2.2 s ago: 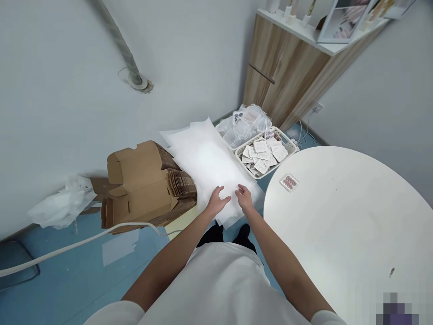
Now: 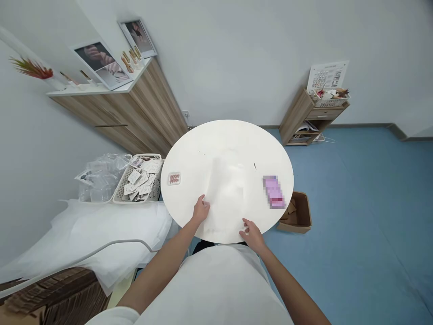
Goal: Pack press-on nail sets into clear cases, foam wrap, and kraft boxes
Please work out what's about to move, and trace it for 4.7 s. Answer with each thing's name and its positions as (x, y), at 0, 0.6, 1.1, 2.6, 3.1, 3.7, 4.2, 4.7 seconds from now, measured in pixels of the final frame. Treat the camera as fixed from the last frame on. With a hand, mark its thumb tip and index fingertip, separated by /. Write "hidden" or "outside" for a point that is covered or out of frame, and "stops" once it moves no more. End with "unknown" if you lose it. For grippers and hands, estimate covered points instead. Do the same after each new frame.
white foam wrap sheet: (225, 197) (227, 204) (225, 203) (226, 203) (222, 202) (225, 206) (226, 203) (227, 197)
clear case of press-on nails: (175, 179) (175, 179) (175, 179) (175, 179) (175, 179) (179, 179) (219, 212) (221, 212)
left hand: (209, 206)/(204, 195) (209, 207)/(205, 198) (209, 210)/(217, 196) (210, 206)/(210, 193) (199, 201)/(196, 188) (184, 184)/(177, 174) (227, 222)/(221, 205) (218, 202)/(215, 191)
right hand: (243, 231)/(242, 218) (227, 194)/(229, 185) (219, 189)/(216, 176) (221, 177)/(226, 178) (215, 176)/(218, 169) (209, 181)/(217, 167) (208, 182)/(216, 166) (228, 184)/(228, 173)

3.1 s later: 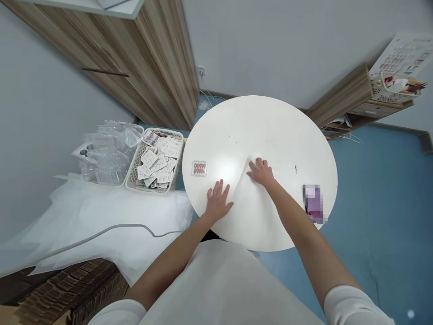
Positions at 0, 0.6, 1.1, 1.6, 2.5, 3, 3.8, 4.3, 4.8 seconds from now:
white foam wrap sheet: (249, 200) (251, 204) (254, 202) (261, 200) (255, 198) (257, 205) (259, 210) (258, 210) (259, 202)
clear case of press-on nails: (199, 168) (207, 171) (252, 216) (255, 218) (254, 212) (254, 212) (255, 216) (253, 220) (254, 212)
left hand: (231, 201)/(227, 184) (213, 178)/(204, 163) (260, 229)/(253, 208) (252, 205)/(248, 191) (241, 213)/(247, 200) (243, 213)/(251, 203) (241, 220)/(254, 212) (240, 220)/(250, 216) (240, 210)/(242, 209)
right hand: (248, 172)/(250, 163) (240, 178)/(250, 161) (240, 179)/(250, 160) (267, 188)/(267, 174) (260, 225)/(257, 214) (259, 228)/(258, 228) (264, 220)/(261, 221) (261, 230)/(257, 219) (266, 213)/(263, 216)

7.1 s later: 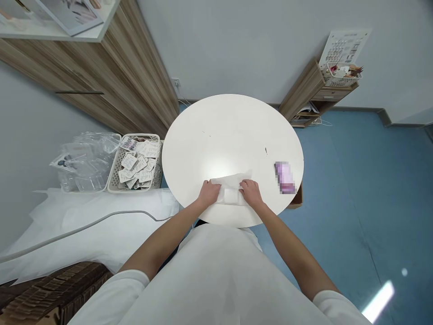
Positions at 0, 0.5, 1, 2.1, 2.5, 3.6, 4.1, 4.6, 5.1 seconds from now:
white foam wrap sheet: (231, 190) (229, 193) (228, 181) (224, 180) (222, 180) (228, 188) (230, 199) (231, 185) (229, 184)
right hand: (241, 190)/(238, 188) (233, 206)/(233, 197) (233, 181)/(234, 182) (234, 183)/(232, 182) (230, 186)/(235, 179) (234, 197)/(229, 189) (236, 212)/(231, 200) (232, 191)/(236, 190) (234, 186)/(239, 181)

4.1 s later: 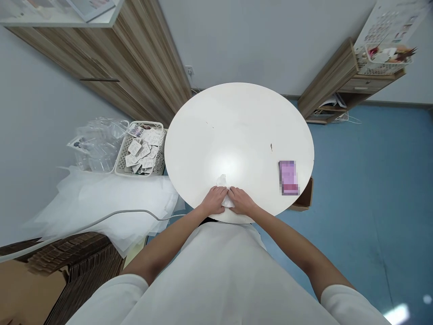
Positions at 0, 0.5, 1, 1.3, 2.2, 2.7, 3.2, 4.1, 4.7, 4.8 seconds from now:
white foam wrap sheet: (226, 194) (228, 180) (227, 179) (227, 181) (204, 166) (181, 143) stops
left hand: (222, 207)/(230, 192) (224, 182)/(224, 179) (222, 180)/(218, 177) (216, 183)/(212, 185) (200, 176)/(199, 170) (177, 155)/(176, 146) (178, 155)/(172, 145) (169, 207)/(168, 201) (73, 304)/(68, 296) (58, 315)/(54, 308)
right hand: (230, 207)/(227, 195) (229, 186)/(233, 185) (231, 182)/(237, 177) (239, 186)/(239, 183) (211, 174)/(213, 169) (186, 153)/(187, 145) (183, 156)/(188, 143) (195, 200)/(195, 195) (110, 263)/(99, 254) (84, 277)/(67, 269)

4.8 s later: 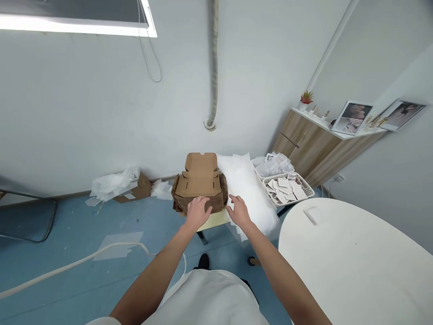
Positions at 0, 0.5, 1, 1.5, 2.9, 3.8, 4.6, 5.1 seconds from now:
kraft cardboard box: (200, 178) (203, 175) (203, 177) (202, 169) (322, 254) (344, 307) (340, 306) (342, 311)
left hand: (211, 206)/(211, 201) (201, 197)/(202, 194) (200, 197)/(200, 193) (195, 188)/(201, 186) (289, 242)/(286, 235) (314, 267)/(312, 254) (308, 289)/(314, 298) (315, 308)/(344, 297)
right hand: (229, 207)/(230, 195) (219, 188)/(221, 185) (221, 179)/(222, 179) (210, 184)/(226, 174) (386, 323)/(385, 306) outside outside outside

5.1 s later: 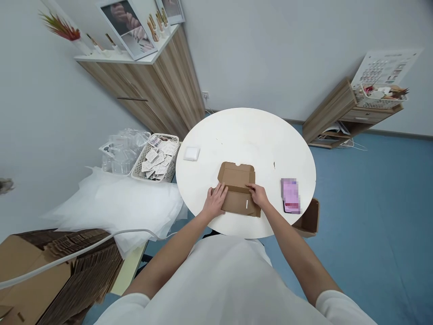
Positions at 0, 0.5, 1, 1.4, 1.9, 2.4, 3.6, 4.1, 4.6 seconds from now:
kraft cardboard box: (237, 190) (235, 190) (232, 190) (229, 189) (228, 189) (229, 188) (225, 192) (230, 193) (232, 192)
left hand: (225, 212)/(229, 189) (225, 213)/(230, 187) (222, 215)/(225, 190) (207, 204)/(203, 194) (206, 197)/(207, 194) (213, 199)/(212, 194) (210, 219)/(216, 188) (213, 218)/(219, 190) (220, 219)/(223, 190)
right hand: (252, 191)/(246, 185) (243, 205)/(245, 187) (237, 215)/(238, 190) (235, 215)/(237, 189) (234, 215)/(236, 190) (232, 215)/(234, 189) (229, 223)/(231, 193) (246, 215)/(259, 207) (249, 213)/(249, 202)

